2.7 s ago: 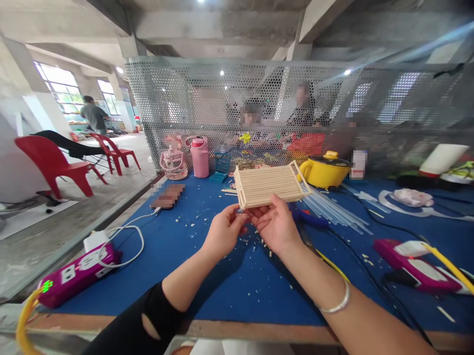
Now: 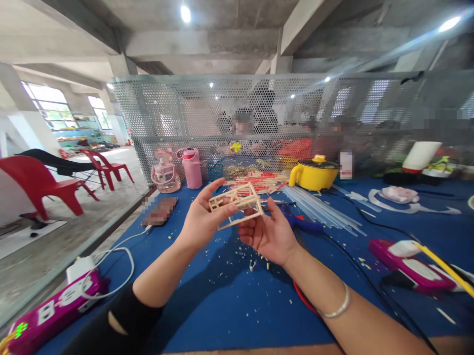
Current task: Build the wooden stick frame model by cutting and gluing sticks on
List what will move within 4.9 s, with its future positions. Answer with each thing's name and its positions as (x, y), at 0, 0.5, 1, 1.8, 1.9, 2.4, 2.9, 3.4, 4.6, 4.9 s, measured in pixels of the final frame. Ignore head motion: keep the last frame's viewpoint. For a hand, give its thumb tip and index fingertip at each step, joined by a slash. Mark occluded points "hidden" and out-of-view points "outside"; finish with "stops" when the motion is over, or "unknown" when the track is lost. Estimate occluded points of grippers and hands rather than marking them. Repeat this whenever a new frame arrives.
wooden stick frame model: (237, 205) (216, 210) (215, 225) (215, 225) (215, 225) (215, 225) (217, 221) (236, 214) (232, 233) (229, 230)
left hand: (238, 206)/(225, 181) (216, 221)/(205, 192) (214, 225)/(213, 210) outside/(317, 316) outside/(295, 292) (262, 306)/(275, 311) (212, 243)/(212, 231) (222, 217)/(224, 218) (230, 225)/(233, 214) (237, 233)/(234, 207)
right hand: (263, 199)/(245, 215) (246, 222)/(250, 214) (236, 238)/(234, 229) (284, 287)/(284, 255) (277, 303)/(278, 264) outside/(251, 324) (309, 289)/(301, 271) (264, 228)/(262, 215) (246, 225)/(247, 223) (244, 227)/(245, 222)

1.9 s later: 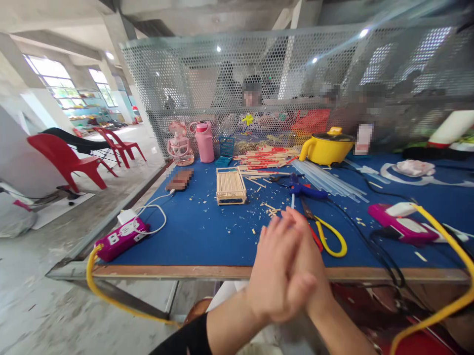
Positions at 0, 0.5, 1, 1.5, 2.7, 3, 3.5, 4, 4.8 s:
wooden stick frame model: (231, 186) (231, 186) (232, 184) (251, 174) (247, 189) (245, 187) (241, 190) (232, 183) (231, 187)
left hand: (308, 272)/(298, 226) (271, 237)/(281, 244) (229, 201)/(227, 194) (239, 176)/(240, 179) (247, 181)/(248, 175) (252, 188)/(249, 170) (250, 179)/(250, 163) (233, 178)/(228, 155) (236, 205)/(239, 188)
right hand: (283, 235)/(286, 212) (267, 262)/(262, 247) (310, 236)/(304, 226) (276, 184)/(274, 176) (260, 182)/(261, 183) (258, 184)/(259, 182) (255, 187)/(253, 181) (321, 236)/(310, 222) (272, 213)/(269, 217)

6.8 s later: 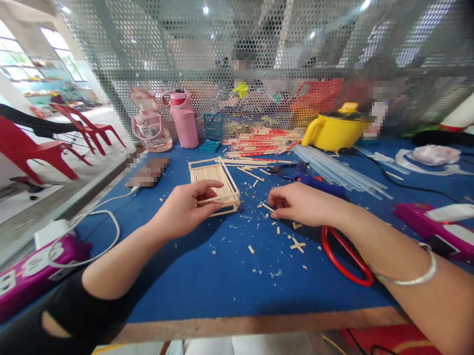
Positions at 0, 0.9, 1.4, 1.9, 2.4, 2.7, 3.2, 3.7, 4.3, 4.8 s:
wooden stick frame model: (214, 184) (216, 188) (216, 186) (220, 196) (200, 178) (203, 170) (219, 200) (216, 189) (236, 204) (232, 209)
short wooden stick piece: hidden hidden hidden hidden (270, 208) (272, 210) hidden hidden (244, 167) (244, 167)
left hand: (221, 204)/(221, 187) (214, 185)/(201, 153) (221, 182)/(210, 160) (219, 184)/(224, 176) (189, 143)/(199, 154) (190, 140)/(200, 145) (206, 159)/(222, 176) (224, 109)/(233, 151) (237, 188)/(251, 144) (246, 163)/(249, 148)
right hand: (272, 215)/(274, 212) (240, 207)/(237, 169) (246, 197)/(246, 175) (251, 194)/(256, 171) (270, 180)/(265, 180) (265, 202)/(260, 203) (262, 202)/(261, 209) (262, 194)/(261, 201) (267, 172)/(264, 177) (261, 175)/(264, 180)

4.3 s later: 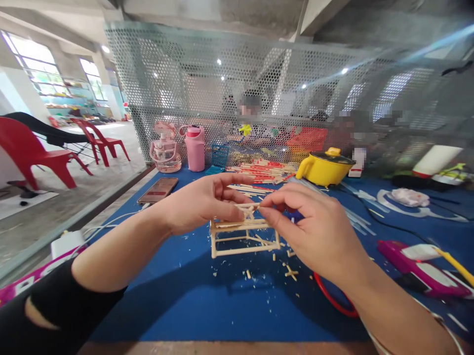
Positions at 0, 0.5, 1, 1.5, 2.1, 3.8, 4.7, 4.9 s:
wooden stick frame model: (244, 231) (241, 234) (238, 238) (239, 212) (245, 232) stops
short wooden stick piece: (252, 205) (252, 206) (252, 214) (255, 195) (247, 205) hidden (238, 212) (242, 209)
left hand: (245, 218)/(255, 184) (252, 201)/(253, 187) (261, 205)/(257, 191) (242, 188)/(226, 179) (247, 206)/(230, 193) (241, 203)/(221, 190) (236, 208)/(227, 186) (239, 219)/(229, 182)
right hand: (266, 207)/(264, 211) (262, 209)/(264, 214) (264, 212)/(267, 219) (264, 204)/(260, 192) (253, 211)/(248, 206) (289, 202)/(290, 191) (252, 212)/(248, 211) (255, 211)/(252, 209)

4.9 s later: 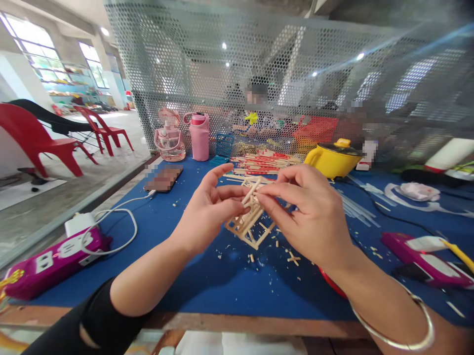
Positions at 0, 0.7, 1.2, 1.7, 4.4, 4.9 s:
wooden stick frame model: (250, 215) (251, 205) (240, 198) (237, 199) (234, 193) (235, 195)
left hand: (247, 203)/(236, 167) (260, 201)/(241, 168) (241, 208)/(239, 166) (251, 202)/(255, 200) (226, 189)/(221, 200) (227, 192)/(224, 201)
right hand: (263, 195)/(259, 193) (265, 189)/(261, 190) (277, 196)/(273, 195) (251, 201)/(245, 210) (298, 207)/(296, 193) unknown

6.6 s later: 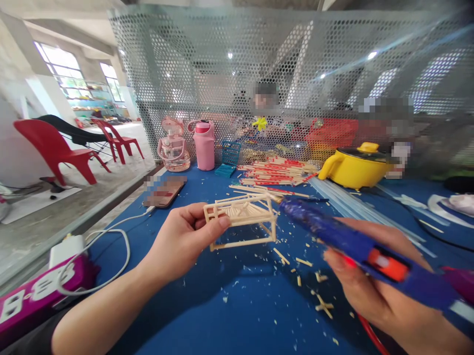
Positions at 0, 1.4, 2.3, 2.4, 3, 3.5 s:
wooden stick frame model: (241, 221) (241, 215) (242, 215) (251, 221) (263, 246) (255, 247)
blue hot glue gun: (357, 248) (385, 262) (385, 262) hidden hidden hidden
left hand: (233, 218)/(228, 227) (277, 244)/(270, 212) (252, 235)/(245, 239) (259, 231)/(252, 235) (264, 232)/(250, 235) (270, 244)/(251, 235)
right hand: (331, 249)/(334, 226) (278, 256)/(277, 258) (284, 240)/(286, 245) (290, 239)/(290, 243) (286, 220)/(286, 228) (272, 216)/(273, 227)

